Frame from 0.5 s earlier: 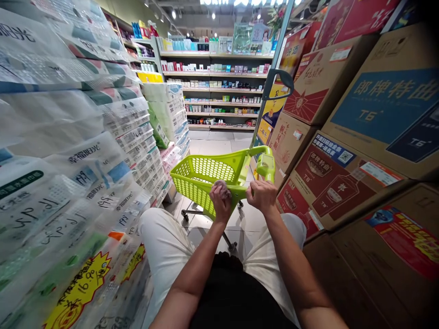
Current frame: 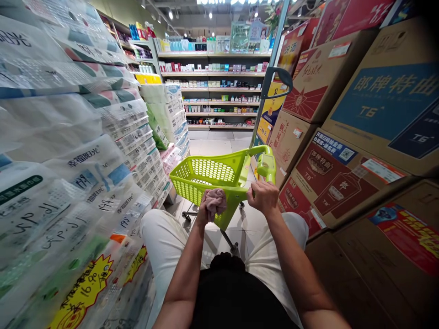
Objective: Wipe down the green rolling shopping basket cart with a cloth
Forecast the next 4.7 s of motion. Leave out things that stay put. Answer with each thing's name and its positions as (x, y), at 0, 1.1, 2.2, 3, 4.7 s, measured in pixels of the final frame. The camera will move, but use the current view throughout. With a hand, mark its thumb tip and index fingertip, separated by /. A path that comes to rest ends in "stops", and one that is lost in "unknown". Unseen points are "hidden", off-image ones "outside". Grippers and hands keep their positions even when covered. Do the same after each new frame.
pinkish-grey cloth: (215, 200) (209, 197) (219, 190) (220, 207) (236, 216)
left hand: (213, 199)/(211, 194) (218, 198)/(207, 194) (221, 195)/(220, 187) (224, 209)/(226, 205) (236, 219)/(238, 219)

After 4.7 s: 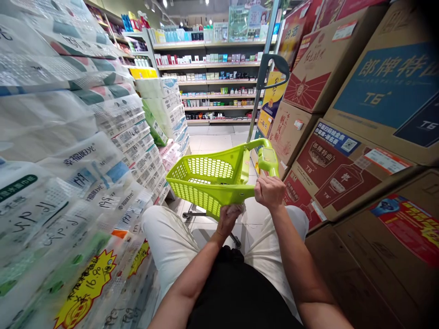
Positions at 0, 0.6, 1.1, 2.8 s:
pinkish-grey cloth: (235, 210) (212, 185) (199, 191) hidden
left hand: (235, 212)/(237, 212) (214, 190)/(217, 182) (203, 194)/(198, 189) unknown

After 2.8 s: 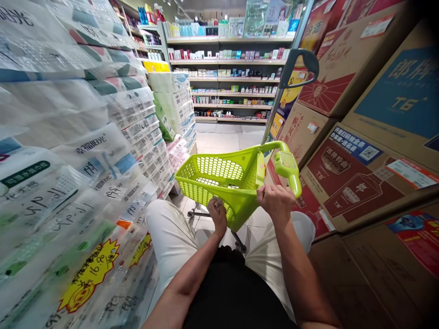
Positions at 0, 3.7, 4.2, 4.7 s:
pinkish-grey cloth: hidden (204, 197) (202, 197) (193, 192)
right hand: (265, 187)/(267, 194) (236, 185)/(241, 186) (235, 188)/(240, 187) (237, 190)/(241, 189)

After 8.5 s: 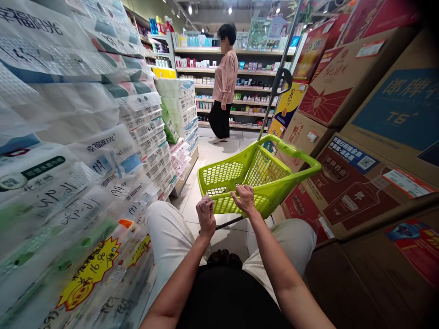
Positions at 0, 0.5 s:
pinkish-grey cloth: (206, 203) (215, 200)
left hand: (210, 204)/(212, 201) (215, 205)/(222, 200)

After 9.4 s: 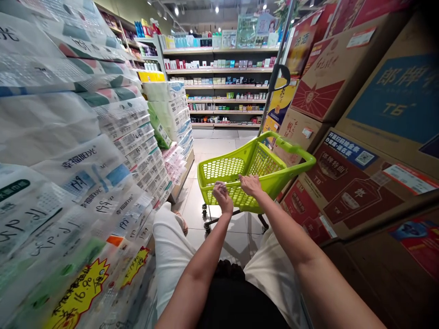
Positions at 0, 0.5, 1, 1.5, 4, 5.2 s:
green shopping basket cart: (244, 171) (244, 173) (244, 172) (245, 175) (242, 174) (229, 176)
pinkish-grey cloth: (220, 189) (211, 200) (205, 192) (214, 195) hidden (217, 208)
left hand: (222, 191)/(219, 186) (212, 204)/(212, 198) (206, 200)/(207, 195) (212, 196)/(217, 192) unknown
right hand: (238, 177)/(241, 186) (238, 179)/(239, 186) (241, 180)/(244, 189) (232, 186)/(233, 192) (236, 202)/(240, 207) (246, 197)/(250, 205)

